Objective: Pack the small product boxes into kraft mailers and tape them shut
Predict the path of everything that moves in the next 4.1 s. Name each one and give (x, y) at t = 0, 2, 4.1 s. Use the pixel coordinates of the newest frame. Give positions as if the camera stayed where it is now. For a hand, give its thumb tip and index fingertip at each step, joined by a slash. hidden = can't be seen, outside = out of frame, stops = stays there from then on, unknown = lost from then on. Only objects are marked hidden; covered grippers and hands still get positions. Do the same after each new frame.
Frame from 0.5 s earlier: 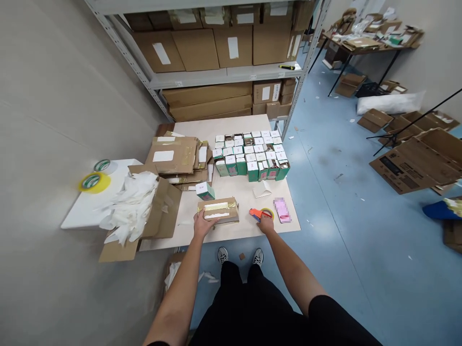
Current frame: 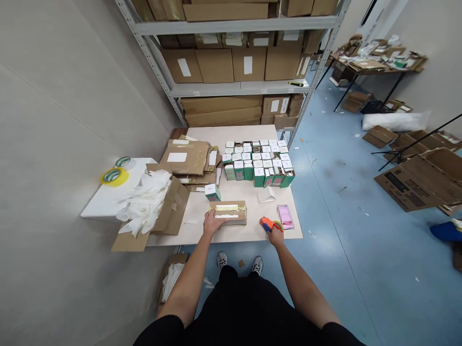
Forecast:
small kraft mailer box: (229, 212) (244, 223) (245, 226)
orange and blue tape dispenser: (271, 225) (261, 210) (250, 220)
left hand: (227, 219)/(215, 208) (244, 226)/(237, 212) (239, 202)/(238, 202)
right hand: (268, 232)/(270, 230) (258, 218)/(260, 215) (250, 230)/(249, 223)

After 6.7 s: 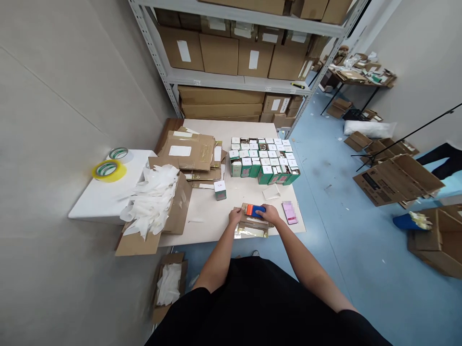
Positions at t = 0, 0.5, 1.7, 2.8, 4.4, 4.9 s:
small kraft mailer box: (252, 223) (255, 222) hidden (246, 217) stops
orange and blue tape dispenser: (255, 210) (258, 211) (283, 218) (274, 216) (278, 221) (278, 221)
right hand: (257, 211)/(259, 209) (258, 212)/(263, 210) (281, 220)/(284, 218) (273, 220)/(272, 217) (265, 215)/(266, 214) (267, 211)/(267, 209)

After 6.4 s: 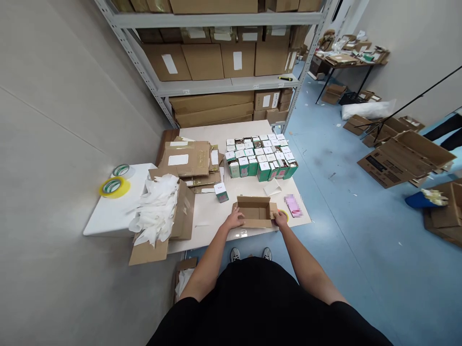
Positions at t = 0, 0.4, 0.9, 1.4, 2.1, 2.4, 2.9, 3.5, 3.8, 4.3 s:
small kraft mailer box: (255, 211) (254, 212) (254, 212) (254, 214) (222, 228) (207, 242) (208, 245) (208, 237) stops
left hand: (246, 223)/(244, 219) (245, 224)/(246, 223) (245, 225)/(244, 224) (246, 227)/(245, 226) (220, 248)/(220, 247) (206, 264)/(206, 263) (205, 263)/(205, 263) (203, 258)/(203, 257) (204, 257)/(205, 256) (209, 258)/(209, 257)
right hand: (273, 212)/(274, 211) (269, 210)/(267, 202) (268, 211)/(266, 199) (263, 210)/(264, 200) (215, 206)/(211, 195) (170, 209)/(164, 200) (141, 209)/(139, 207) (163, 199)/(162, 198) (165, 196)/(164, 198) (162, 200)/(160, 203)

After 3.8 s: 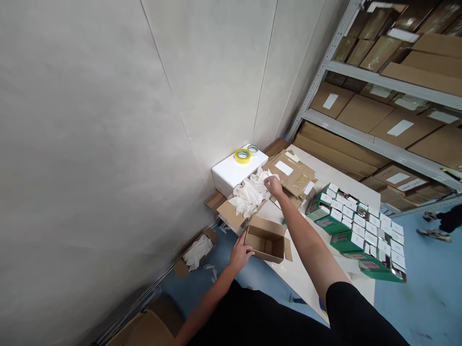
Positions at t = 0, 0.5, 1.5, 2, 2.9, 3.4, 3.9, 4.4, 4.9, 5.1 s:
small kraft mailer box: (265, 241) (269, 245) (310, 259) (309, 251) (310, 253) (310, 253) (310, 253) (315, 250) (306, 259) (287, 255)
green and white product box: (296, 218) (296, 218) (296, 218) (296, 218) (280, 210) (300, 216) (313, 246) (312, 249) (300, 258) (284, 253)
white packing paper piece: hidden (264, 185) (320, 271) (312, 254) (309, 250) hidden hidden hidden hidden hidden
left hand: (252, 253)/(253, 253) (257, 259)/(257, 258) (295, 265)/(296, 264) (295, 249)/(297, 243) (281, 208)/(275, 198) (291, 206)/(289, 202) (306, 235)/(304, 231) (301, 259)/(299, 248) (294, 268)/(292, 266) (277, 266)/(275, 263)
right hand: (265, 184)/(262, 184) (263, 185)/(259, 185) (321, 262)/(322, 252) (325, 240)/(320, 234) unknown

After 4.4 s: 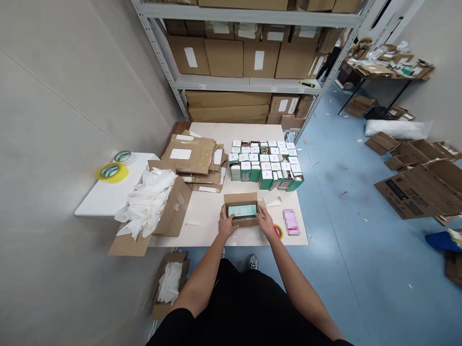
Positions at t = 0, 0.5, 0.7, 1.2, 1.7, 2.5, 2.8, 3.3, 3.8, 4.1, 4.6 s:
small kraft mailer box: (242, 210) (233, 227) (214, 237) (195, 241) (194, 242) (203, 238) (222, 229) (242, 213) (233, 213) (233, 214) (236, 214)
green and white product box: (242, 210) (229, 229) (211, 239) (190, 244) (186, 245) (197, 241) (219, 233) (233, 217) (227, 214) stops
white packing paper piece: hidden hidden hidden hidden (157, 180) (162, 182) (209, 184) (237, 210) (228, 214) (227, 213) (230, 212)
left hand: (237, 226)/(234, 218) (229, 241)/(228, 240) (212, 253)/(211, 251) (190, 262)/(190, 261) (186, 263)/(187, 262) (196, 258)/(197, 258) (215, 246)/(215, 245) (233, 228)/(233, 227) (221, 220)/(219, 210) (214, 217)/(215, 212) (223, 233)/(227, 218)
right hand: (257, 214)/(258, 206) (234, 216)/(233, 208) (212, 220)/(210, 211) (171, 195)/(166, 181) (169, 191)/(164, 183) (175, 184)/(175, 184) (218, 189)/(217, 189) (246, 216)/(244, 211) (247, 226)/(252, 218) (253, 230)/(260, 226) (255, 224)/(257, 224)

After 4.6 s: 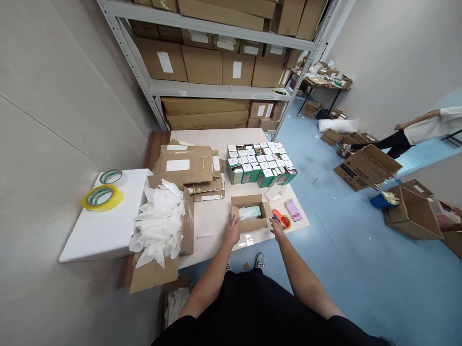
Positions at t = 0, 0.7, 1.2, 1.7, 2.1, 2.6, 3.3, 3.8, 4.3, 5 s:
orange and blue tape dispenser: (282, 219) (282, 219) (282, 219) (282, 219) (282, 219) (282, 219) (279, 218) (263, 205) (259, 210) (252, 209)
left hand: (243, 234)/(242, 219) (240, 234)/(241, 220) (239, 218)/(239, 217) (238, 214)/(236, 200) (244, 214)/(245, 209) (248, 230)/(241, 210) (249, 230)/(241, 211) (250, 225)/(245, 211) (251, 198)/(251, 200) (246, 200)/(247, 201)
right hand: (270, 217)/(269, 217) (258, 227)/(257, 213) (262, 216)/(264, 211) (261, 214)/(268, 211) (261, 213)/(267, 210) (273, 208)/(276, 199) (277, 223)/(277, 220) (264, 213)/(262, 207) (259, 217)/(256, 210) (255, 209)/(254, 210)

